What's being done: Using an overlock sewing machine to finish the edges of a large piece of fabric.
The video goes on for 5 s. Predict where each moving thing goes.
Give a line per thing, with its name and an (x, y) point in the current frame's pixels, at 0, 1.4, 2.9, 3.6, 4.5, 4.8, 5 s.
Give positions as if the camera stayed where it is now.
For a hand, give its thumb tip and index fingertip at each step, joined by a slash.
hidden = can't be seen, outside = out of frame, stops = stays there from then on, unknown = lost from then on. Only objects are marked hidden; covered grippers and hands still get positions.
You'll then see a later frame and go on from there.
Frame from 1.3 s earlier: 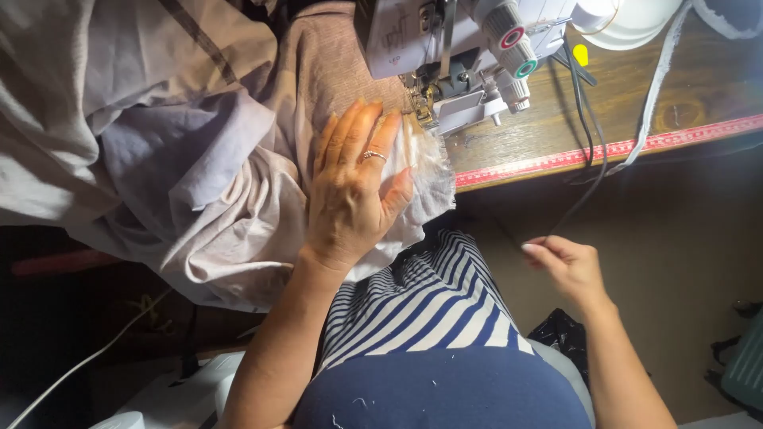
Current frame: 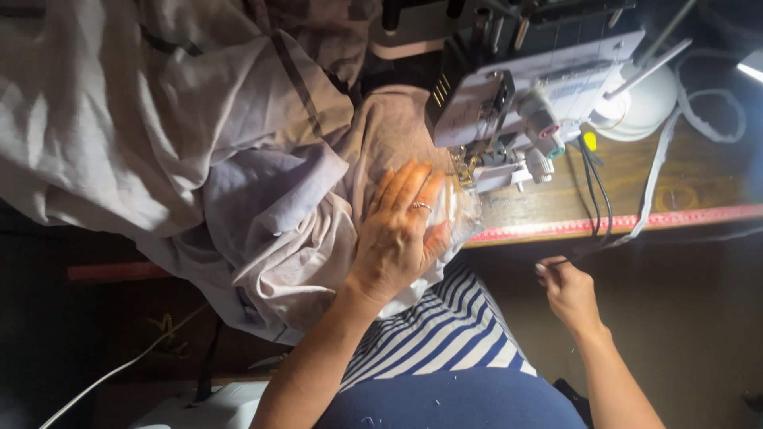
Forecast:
large beige and lilac patterned fabric: (250, 167) (253, 173) (242, 162) (235, 166) (233, 173) stops
left hand: (450, 221)/(442, 175) (466, 224)/(456, 186) (462, 230)/(459, 184) (460, 226)/(448, 174) (462, 226)/(448, 169) (465, 230)/(446, 166) (465, 229)/(445, 158)
right hand: (541, 266)/(541, 265) (493, 267)/(489, 260) (465, 257)/(473, 237) (464, 268)/(455, 261) (460, 279)/(450, 268) (461, 278)/(453, 270) (461, 276)/(460, 273)

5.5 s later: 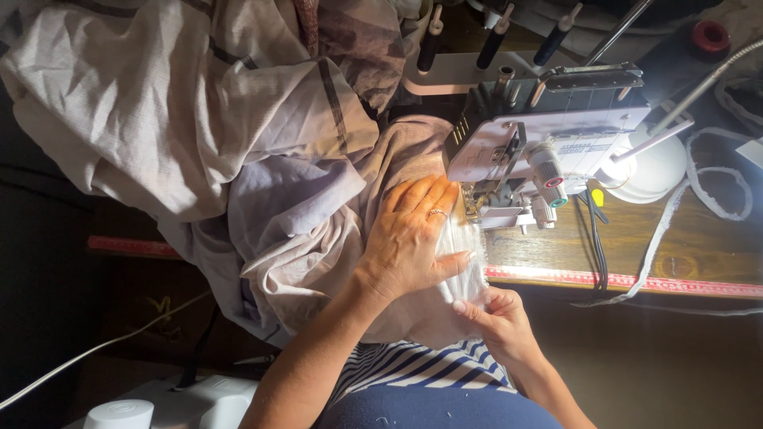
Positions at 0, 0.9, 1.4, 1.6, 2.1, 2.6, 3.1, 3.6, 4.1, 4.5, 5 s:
left hand: (467, 255)/(456, 186) (473, 254)/(445, 176) (475, 255)/(446, 183) (475, 252)/(443, 184) (477, 251)/(446, 166) (478, 256)/(441, 180) (477, 262)/(449, 185) (481, 259)/(446, 185) (484, 261)/(444, 160) (488, 274)/(456, 188) (488, 282)/(453, 183)
right hand: (457, 306)/(471, 319) (459, 308)/(456, 309) (457, 313)/(452, 319) (456, 316)/(447, 313) (453, 317)/(445, 323) (462, 311)/(455, 324) (475, 312)/(462, 307) (475, 313)/(465, 315) (467, 322)/(452, 311) (462, 322)/(456, 328) (469, 323)/(456, 327)

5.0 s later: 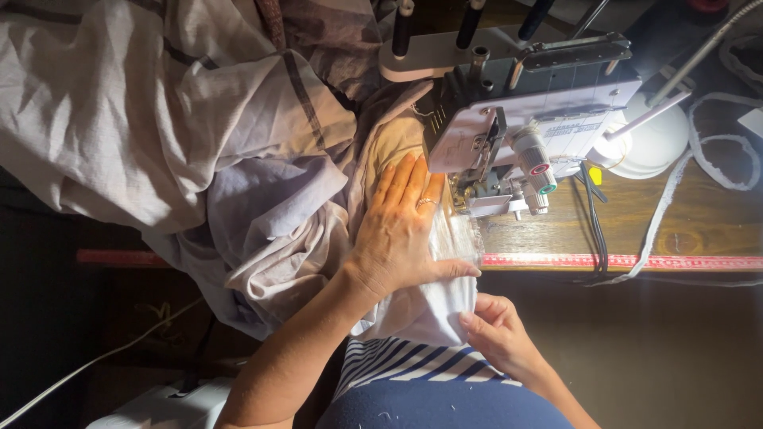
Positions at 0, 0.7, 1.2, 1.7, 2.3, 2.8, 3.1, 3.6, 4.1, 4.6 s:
left hand: (479, 275)/(437, 174) (462, 253)/(432, 170) (467, 259)/(437, 196) (467, 265)/(434, 176) (470, 264)/(423, 163) (467, 245)/(421, 161) (461, 243)/(423, 149) (459, 254)/(442, 182) (474, 262)/(437, 171) (474, 261)/(427, 170)
right hand: (463, 316)/(451, 321) (471, 327)/(457, 321) (480, 326)/(472, 337) (472, 314)/(469, 332) (471, 311)/(464, 322) (466, 316)/(452, 314) (462, 319)/(451, 317) (462, 319)/(449, 319) (465, 316)/(458, 327) (467, 304)/(450, 303)

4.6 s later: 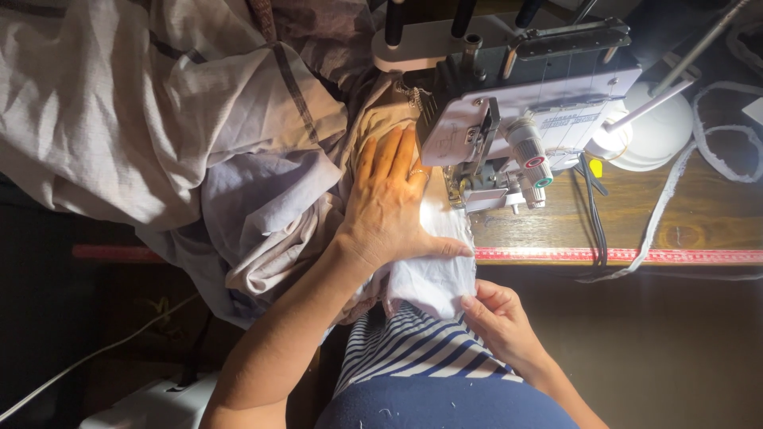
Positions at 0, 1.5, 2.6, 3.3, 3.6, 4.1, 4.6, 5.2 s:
left hand: (470, 255)/(423, 163) (465, 250)/(421, 152) (471, 252)/(424, 170) (467, 239)/(433, 153) (475, 243)/(430, 166) (469, 246)/(426, 159) (461, 232)/(419, 123) (460, 216)/(420, 96)
right hand: (464, 298)/(447, 296) (458, 298)/(460, 312) (463, 297)/(459, 299) (458, 298)/(453, 292) (463, 289)/(458, 296) (467, 285)/(464, 281) (465, 280)/(463, 280) (453, 278)/(450, 269)

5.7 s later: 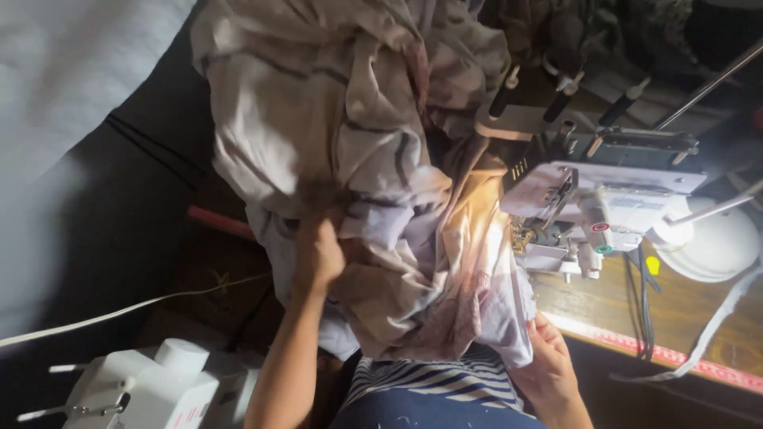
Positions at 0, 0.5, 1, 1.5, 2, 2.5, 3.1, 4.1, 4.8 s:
large beige and lilac patterned fabric: (364, 185) (372, 164) (358, 173) stops
right hand: (530, 325)/(515, 317) (523, 370)/(515, 357) (491, 375)/(487, 387) (483, 379)/(491, 404) (487, 375)/(485, 396) (500, 373)/(493, 385) (501, 366)/(494, 367) (513, 348)/(510, 344) (506, 343)/(499, 331)

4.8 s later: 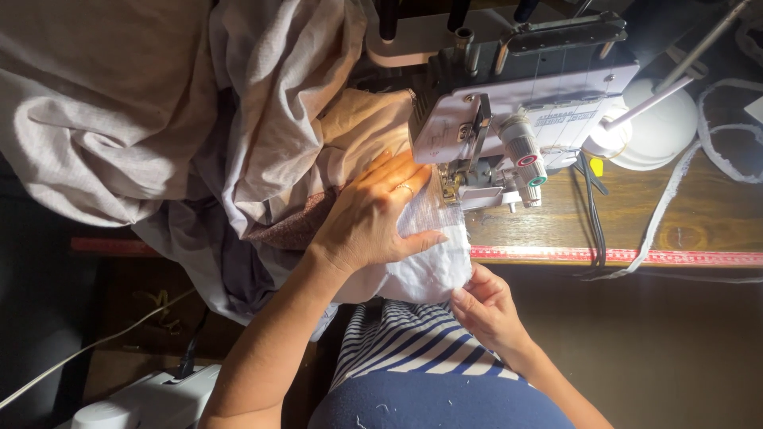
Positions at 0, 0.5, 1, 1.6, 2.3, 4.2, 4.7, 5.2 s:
large beige and lilac patterned fabric: (236, 153) (236, 152) (236, 150) (232, 144) (240, 155) (238, 105) (232, 100) (227, 137)
left hand: (444, 238)/(429, 171) (445, 234)/(413, 143) (463, 245)/(433, 168) (454, 247)/(418, 160) (449, 231)/(420, 143) (298, 71)/outside (335, 77)/(309, 45) (439, 253)/(418, 167)
right hand: (455, 291)/(447, 279) (449, 282)/(447, 280) (447, 282)/(447, 279) (458, 275)/(453, 275) (454, 263)/(449, 261) (462, 275)/(451, 276) (439, 308)/(428, 308) (434, 313)/(441, 325)

